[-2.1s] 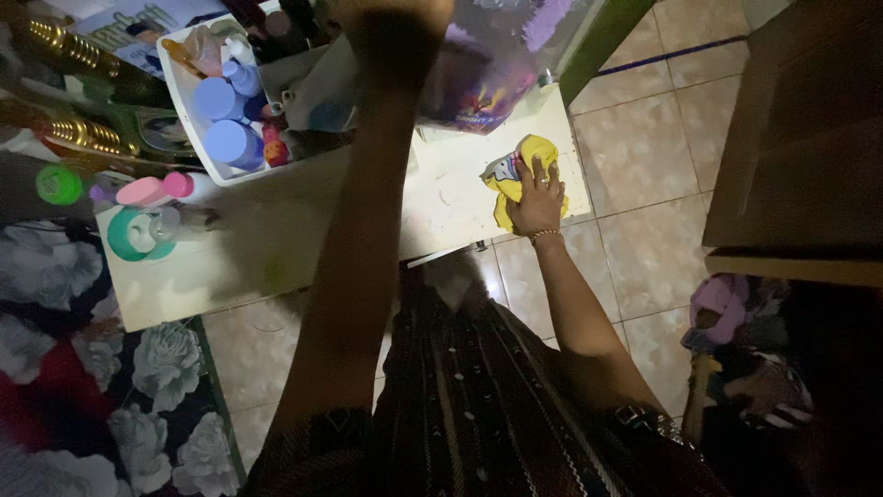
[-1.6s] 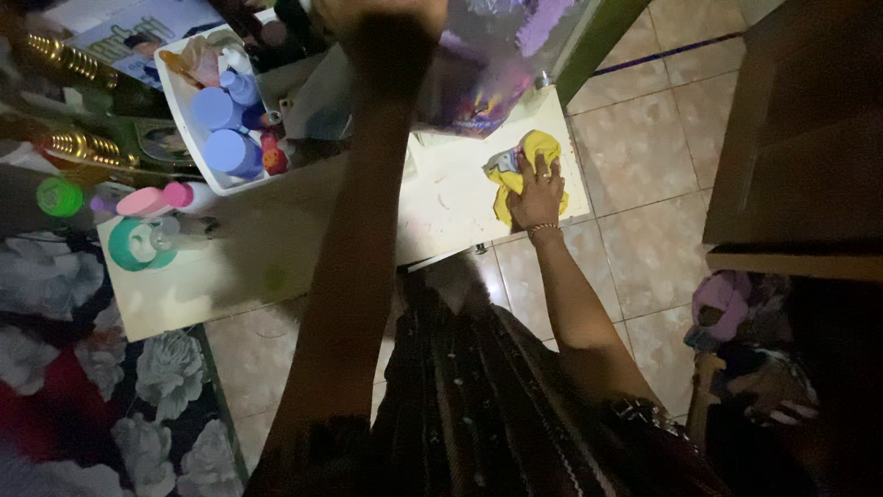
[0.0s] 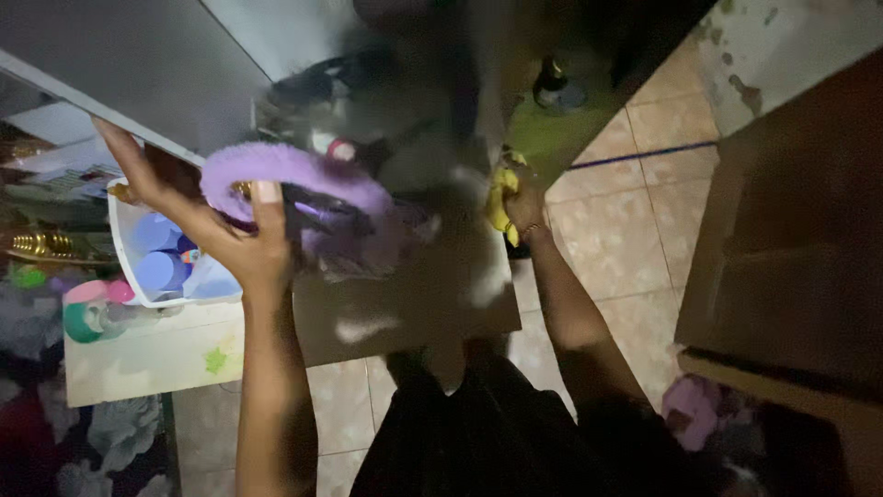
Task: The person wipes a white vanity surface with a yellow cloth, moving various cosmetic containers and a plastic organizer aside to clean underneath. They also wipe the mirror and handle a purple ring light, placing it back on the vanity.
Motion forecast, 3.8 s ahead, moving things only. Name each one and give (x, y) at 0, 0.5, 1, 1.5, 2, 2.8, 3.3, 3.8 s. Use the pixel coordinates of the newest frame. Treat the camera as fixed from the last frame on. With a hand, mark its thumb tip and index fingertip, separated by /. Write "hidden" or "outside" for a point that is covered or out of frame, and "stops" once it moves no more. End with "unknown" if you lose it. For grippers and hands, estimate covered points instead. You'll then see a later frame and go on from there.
yellow cloth with cartoon print: (504, 196) (516, 192) (496, 267) (468, 303) (360, 309) (349, 309) (388, 299) (393, 270)
clear bag with fuzzy purple handles: (331, 214) (339, 207) (310, 159) (328, 219) stops
left hand: (268, 184)/(115, 138) (285, 161)/(143, 126) (193, 158)/(70, 79) (215, 343)/(154, 311) (282, 338)/(264, 311) (261, 325)/(244, 301) (264, 330)/(253, 303) (215, 326)/(238, 294)
right hand: (503, 186)/(509, 159) (496, 216)/(499, 198) (482, 296)/(475, 266) (467, 300)/(478, 277) (354, 343)/(336, 313) (344, 343)/(328, 311) (392, 303)/(402, 286) (385, 299)/(385, 268)

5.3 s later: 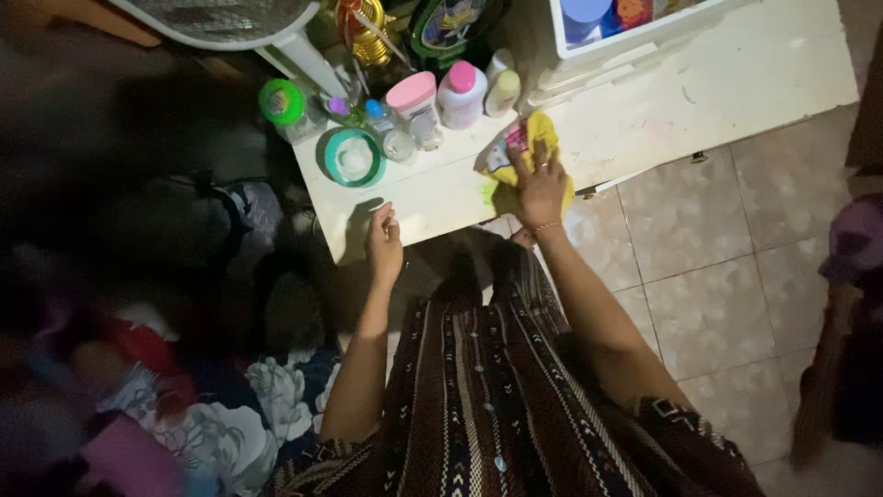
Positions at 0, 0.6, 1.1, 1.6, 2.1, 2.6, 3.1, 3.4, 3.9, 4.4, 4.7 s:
yellow cloth with cartoon print: (524, 155) (424, 256) (482, 223) (742, 158) (599, 190) (762, 127) (792, 108) (812, 96) (832, 84) outside outside
left hand: (393, 221)/(389, 206) (385, 193)/(385, 178) (449, 203)/(450, 182) (543, 203)/(548, 179) (599, 179)/(592, 152) (635, 199)/(630, 149) (689, 174)/(662, 122) (699, 179)/(671, 126) (715, 192)/(674, 124) (723, 190)/(681, 122) (835, 201)/(835, 130)
right hand: (505, 186)/(511, 150) (423, 243)/(416, 212) (454, 237)/(441, 217) (720, 172)/(755, 133) (579, 218)/(571, 190) (732, 160)/(752, 116) (770, 132)/(794, 91) (781, 113)/(795, 67) (819, 94)/(842, 50) (857, 55)/(872, 31) outside

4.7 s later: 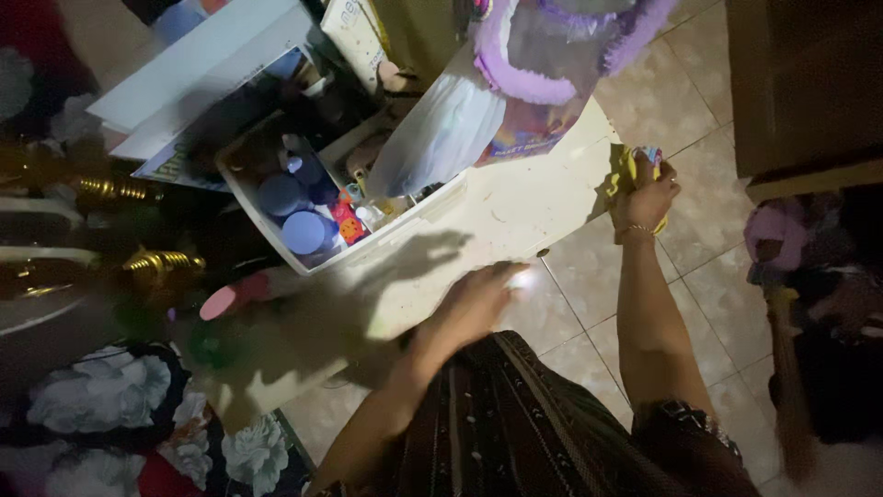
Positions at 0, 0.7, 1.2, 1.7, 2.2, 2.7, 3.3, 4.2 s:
yellow cloth with cartoon print: (637, 179) (545, 203) (540, 211) (377, 326) (390, 253) (277, 352) (201, 343) (152, 316)
teal cup with white contents: (214, 342) (214, 342) (214, 342) (214, 342) (214, 342) (214, 342) (214, 342) (61, 360)
left hand: (505, 322)/(497, 258) outside/(754, 490) (536, 353)/(577, 330) (370, 301)/(377, 272) (278, 330)/(278, 305) (212, 347)/(210, 321) (176, 352)/(166, 339) (117, 361)/(97, 358)
right hand: (628, 166)/(657, 150) (529, 231)/(527, 195) (515, 232)/(528, 200) (363, 345)/(348, 319) (374, 276)/(367, 251) (250, 377)/(240, 363) (209, 365)/(180, 356) (158, 351)/(123, 325)

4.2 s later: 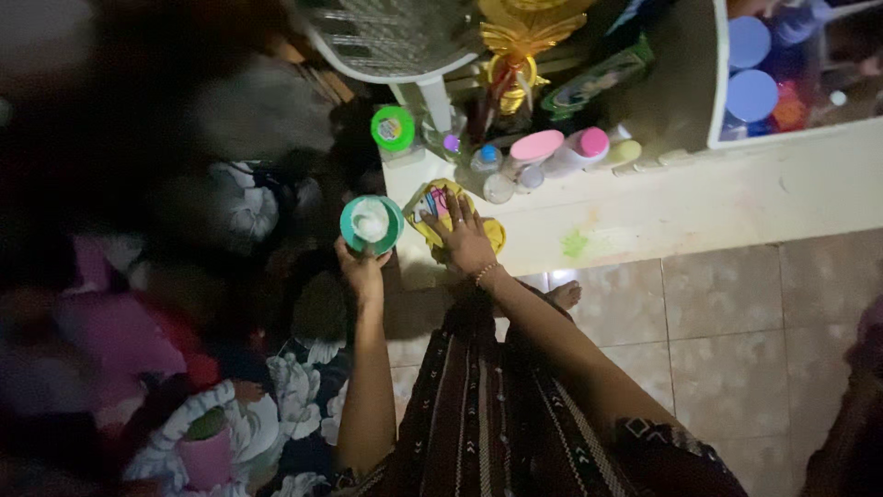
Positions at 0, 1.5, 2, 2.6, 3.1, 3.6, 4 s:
yellow cloth with cartoon print: (448, 214) (590, 322) (564, 287) (411, 169) (404, 105) (392, 102) (400, 134)
teal cup with white contents: (371, 224) (488, 210) stops
clear jar with green lid: (393, 130) (393, 130) (418, 95) (392, 83) (297, 112) (291, 119) (314, 101)
left hand: (372, 244)/(350, 232) (440, 219)/(421, 198) (421, 126)/(390, 57) (393, 114)/(376, 61) (307, 139)/(271, 96) (300, 149)/(265, 104) (321, 129)/(285, 88)
right hand: (434, 252)/(423, 212) (599, 322)/(621, 299) (572, 298)/(606, 291) (392, 177)/(418, 153) (383, 115)/(394, 79) (379, 113)/(379, 86) (378, 152)/(394, 124)

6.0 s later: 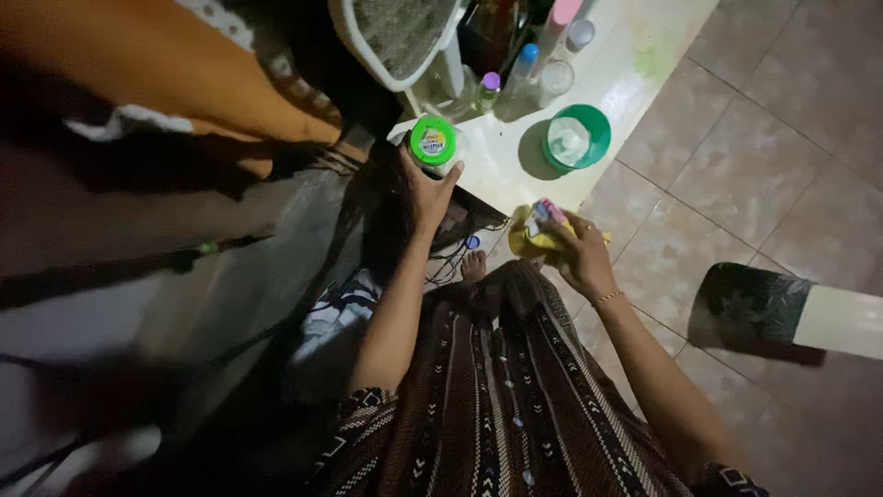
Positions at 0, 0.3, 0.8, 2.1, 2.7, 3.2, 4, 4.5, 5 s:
yellow cloth with cartoon print: (546, 231) (545, 216) (540, 214) (535, 217) (621, 147) (565, 156) (652, 52) outside outside
teal cup with white contents: (575, 138) (575, 138) (575, 138) (494, 136) stops
clear jar with green lid: (435, 142) (433, 134) (424, 122) stops
left hand: (461, 167)/(401, 143) (465, 155)/(403, 136) (472, 177)/(403, 154) (489, 163)/(468, 146) (496, 221)/(489, 178) (507, 216)/(491, 175) (643, 132)/(613, 82) (654, 116)/(625, 60) (650, 114)/(617, 64)
right hand: (544, 260)/(544, 223) (537, 243)/(536, 207) (529, 241)/(520, 210) (528, 243)/(515, 215) (615, 166)/(628, 133) (559, 193)/(550, 165) (637, 105)/(631, 66) outside outside

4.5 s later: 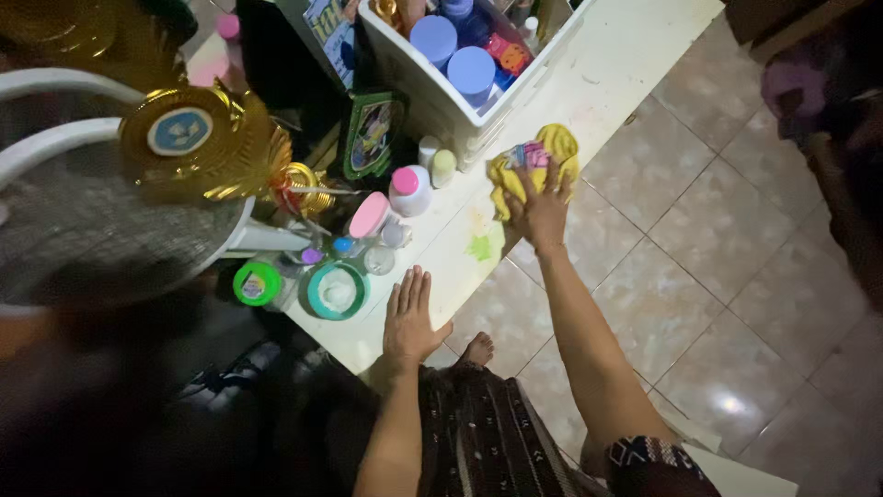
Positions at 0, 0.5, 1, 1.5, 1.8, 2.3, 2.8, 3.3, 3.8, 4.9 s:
yellow cloth with cartoon print: (533, 166) (538, 134) (472, 247) (465, 252) (532, 182) (528, 169) (523, 178) (464, 262) (409, 336) (394, 349)
left hand: (452, 321)/(425, 270) (450, 317)/(424, 267) (449, 320)/(423, 269) (451, 322)/(425, 268) (450, 321)/(424, 271) (452, 321)/(426, 271) (453, 325)/(426, 276) (443, 340)/(416, 293) (347, 389)/(328, 366) (341, 388)/(332, 362)
right hand: (510, 197)/(518, 170) (531, 148)/(544, 119) (474, 281)/(468, 250) (448, 271)/(454, 247) (526, 187)/(531, 166) (516, 189)/(511, 165) (489, 196)/(502, 166) (441, 287)/(442, 258) (390, 359)/(390, 336) (391, 372)/(373, 346)

